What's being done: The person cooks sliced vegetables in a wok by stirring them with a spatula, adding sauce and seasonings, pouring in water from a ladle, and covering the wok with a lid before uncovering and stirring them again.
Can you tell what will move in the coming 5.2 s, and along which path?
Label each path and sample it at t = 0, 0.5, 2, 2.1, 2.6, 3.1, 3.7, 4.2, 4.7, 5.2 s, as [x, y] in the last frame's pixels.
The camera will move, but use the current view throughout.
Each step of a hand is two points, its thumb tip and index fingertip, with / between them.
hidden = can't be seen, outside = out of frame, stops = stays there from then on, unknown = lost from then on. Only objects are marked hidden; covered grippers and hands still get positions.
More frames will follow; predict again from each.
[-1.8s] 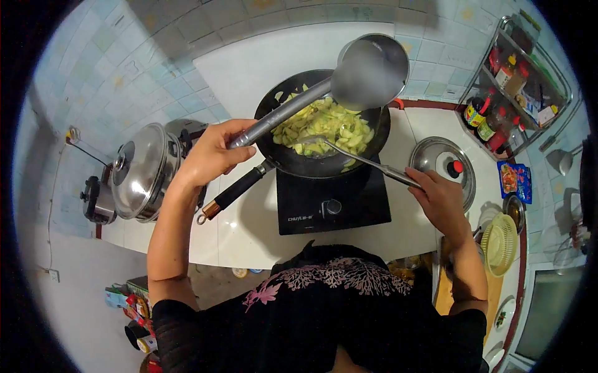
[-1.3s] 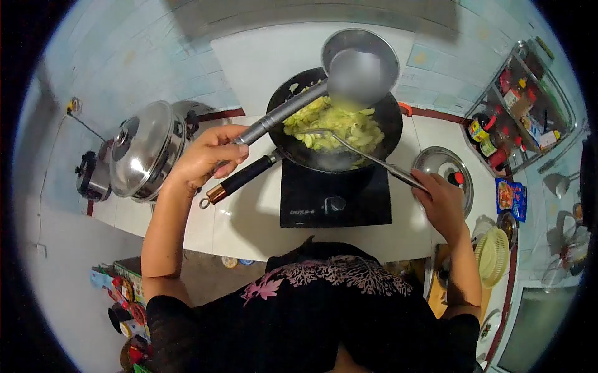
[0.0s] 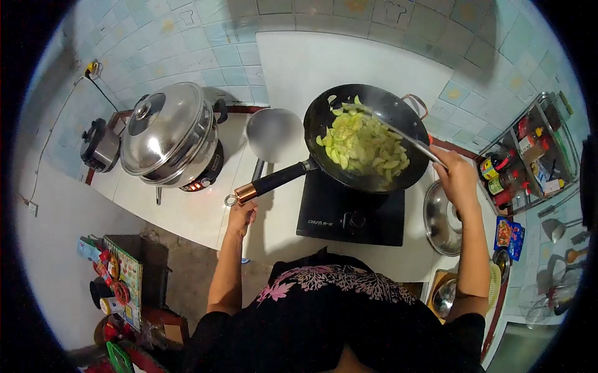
steel water ladle: [268, 145] [272, 149] [291, 83] [292, 86] [293, 88] [302, 68] [267, 101] [277, 146] [277, 145] [269, 147]
long metal spatula: [400, 133] [389, 131] [405, 144] [404, 144] [405, 142] [406, 148] [403, 144] [411, 156] [409, 162] [411, 171]
left hand: [254, 202]/[253, 201] [262, 206]/[264, 204] [232, 172]/[230, 152] [231, 174]/[229, 154] [233, 172]/[230, 152] [247, 144]/[249, 130] [227, 174]/[228, 174] [259, 207]/[260, 206] [270, 212]/[269, 208] [269, 220]/[261, 214]
right hand: [438, 166]/[434, 148] [427, 159]/[422, 141] [448, 192]/[449, 174] [448, 192]/[448, 173] [447, 192]/[448, 174] [445, 198]/[449, 180] [438, 202]/[441, 187] [441, 200]/[445, 185] [442, 201]/[444, 188] [499, 190]/[498, 183]

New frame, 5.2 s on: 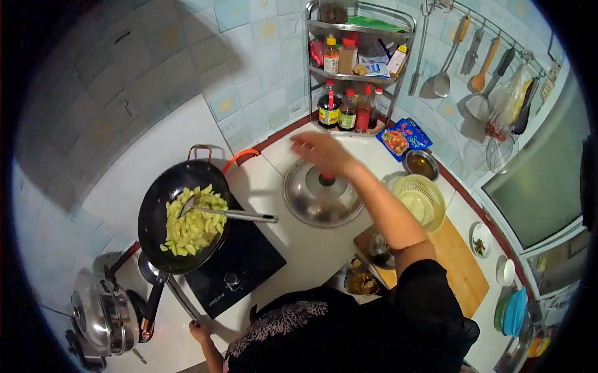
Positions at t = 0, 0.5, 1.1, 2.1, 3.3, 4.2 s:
steel water ladle: [154, 272] [194, 301] [195, 296] [161, 315] stops
blue and white salt bag: [374, 67] [374, 67] [386, 57] [213, 102] [176, 180] [160, 189]
left hand: [201, 319]/[194, 320] [199, 334]/[191, 334] [207, 336]/[204, 333] [206, 332]/[205, 331] [203, 331]/[202, 331] [120, 204]/[117, 197]
right hand: [295, 150]/[294, 143] [384, 69]/[387, 71] [395, 59]/[399, 61] [229, 93]/[233, 86] [175, 169]/[182, 162] [167, 177]/[169, 165]

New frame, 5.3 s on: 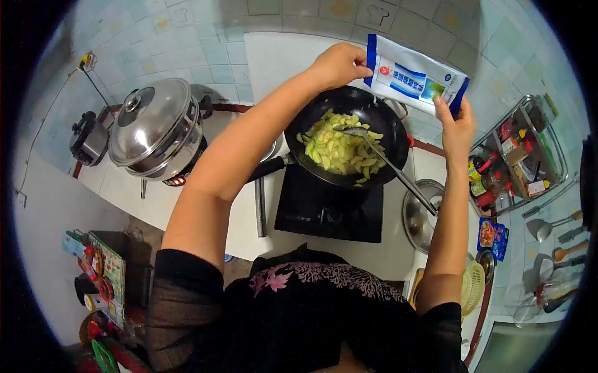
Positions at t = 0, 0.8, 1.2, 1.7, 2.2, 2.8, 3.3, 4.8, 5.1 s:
blue and white salt bag: [415, 80] [407, 82] [408, 82] [408, 85] [405, 85] [401, 85] [399, 87] [481, 146] [490, 142]
left hand: [369, 75]/[363, 70] [368, 80]/[364, 74] [365, 79]/[361, 74] [367, 80]/[363, 74] [366, 82]/[359, 79] [363, 84]/[356, 80] [356, 78]/[350, 74] [465, 144]/[456, 140] [429, 82]/[419, 81]
right hand: [436, 99]/[442, 92] [429, 97]/[437, 93] [428, 99]/[434, 97] [428, 102]/[434, 98] [426, 100]/[433, 99] [422, 101]/[430, 100] [420, 104]/[428, 102] [489, 163]/[484, 160] [497, 163]/[494, 168]

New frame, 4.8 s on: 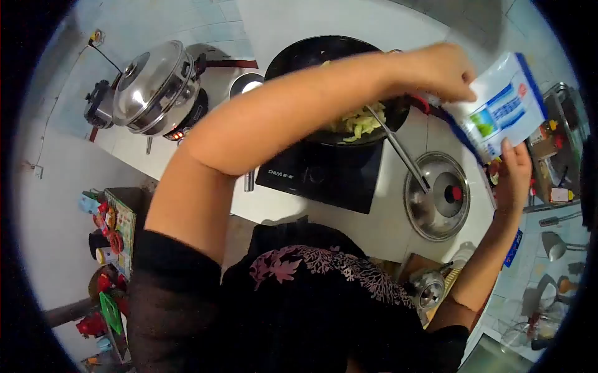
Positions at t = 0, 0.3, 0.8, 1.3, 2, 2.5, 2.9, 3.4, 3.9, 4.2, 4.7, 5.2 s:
long metal spatula: [388, 132] [388, 132] [388, 132] [388, 132] [378, 131] [365, 145] [353, 134] [347, 130] [370, 132] [382, 125] [431, 237] outside
blue and white salt bag: [495, 109] [512, 116] [565, 182] [552, 173] [552, 173] [552, 173] [552, 173] [552, 173] [552, 173] [552, 173] hidden hidden
left hand: [470, 100]/[459, 95] [406, 9]/[400, 14] [312, 26]/[311, 35] [268, 49]/[273, 54] [214, 131]/[214, 114] [214, 133]/[218, 113] [215, 133]/[218, 114] [215, 132]/[219, 114] [214, 125]/[214, 105] [240, 161]/[241, 145] [304, 234]/[315, 230] outside
right hand: [507, 139]/[501, 134] [519, 145]/[515, 151] [560, 196]/[561, 196] [484, 146]/[485, 130] [426, 168]/[420, 168] [400, 170]/[396, 171] [388, 165]/[383, 165] [385, 167]/[381, 163] [410, 196]/[405, 179] [414, 187]/[408, 170] [397, 329]/[412, 304] outside

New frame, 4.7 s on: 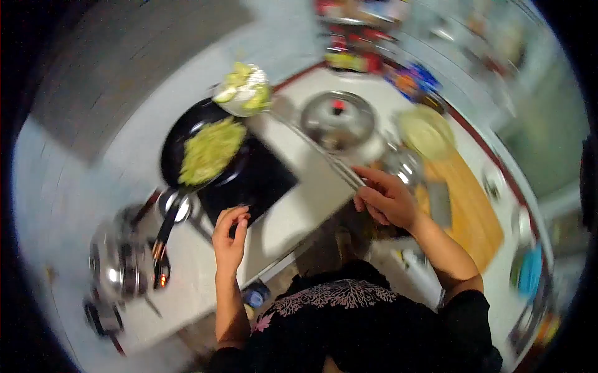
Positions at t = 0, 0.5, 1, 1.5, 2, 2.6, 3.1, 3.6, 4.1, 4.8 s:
long metal spatula: [299, 133] [498, 350] hidden hidden hidden [508, 354] hidden hidden [487, 368] [253, 221]
left hand: [246, 222]/[247, 212] [437, 342]/[443, 339] outside unknown
right hand: [362, 193]/[351, 172] outside unknown

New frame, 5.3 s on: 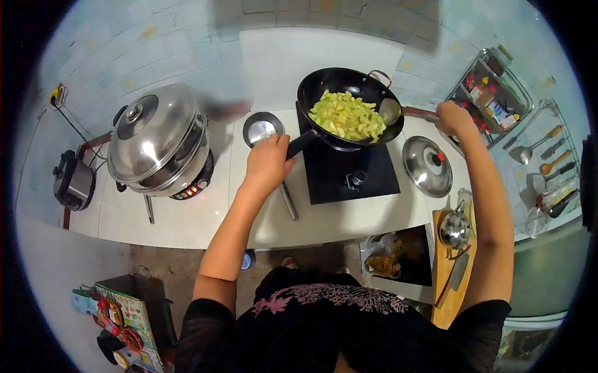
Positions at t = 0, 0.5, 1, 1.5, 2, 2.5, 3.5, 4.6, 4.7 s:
long metal spatula: [413, 112] [392, 111] [409, 120] [390, 99] [384, 96] [394, 97] [378, 117] [395, 90] [391, 85]
right hand: [438, 123]/[441, 123] [424, 124]/[419, 115] [438, 119]/[440, 118] [420, 112]/[416, 103] [415, 103]/[407, 94] [423, 98]/[421, 99] [408, 120]/[404, 120] [434, 96]/[420, 86] [431, 98]/[420, 88]

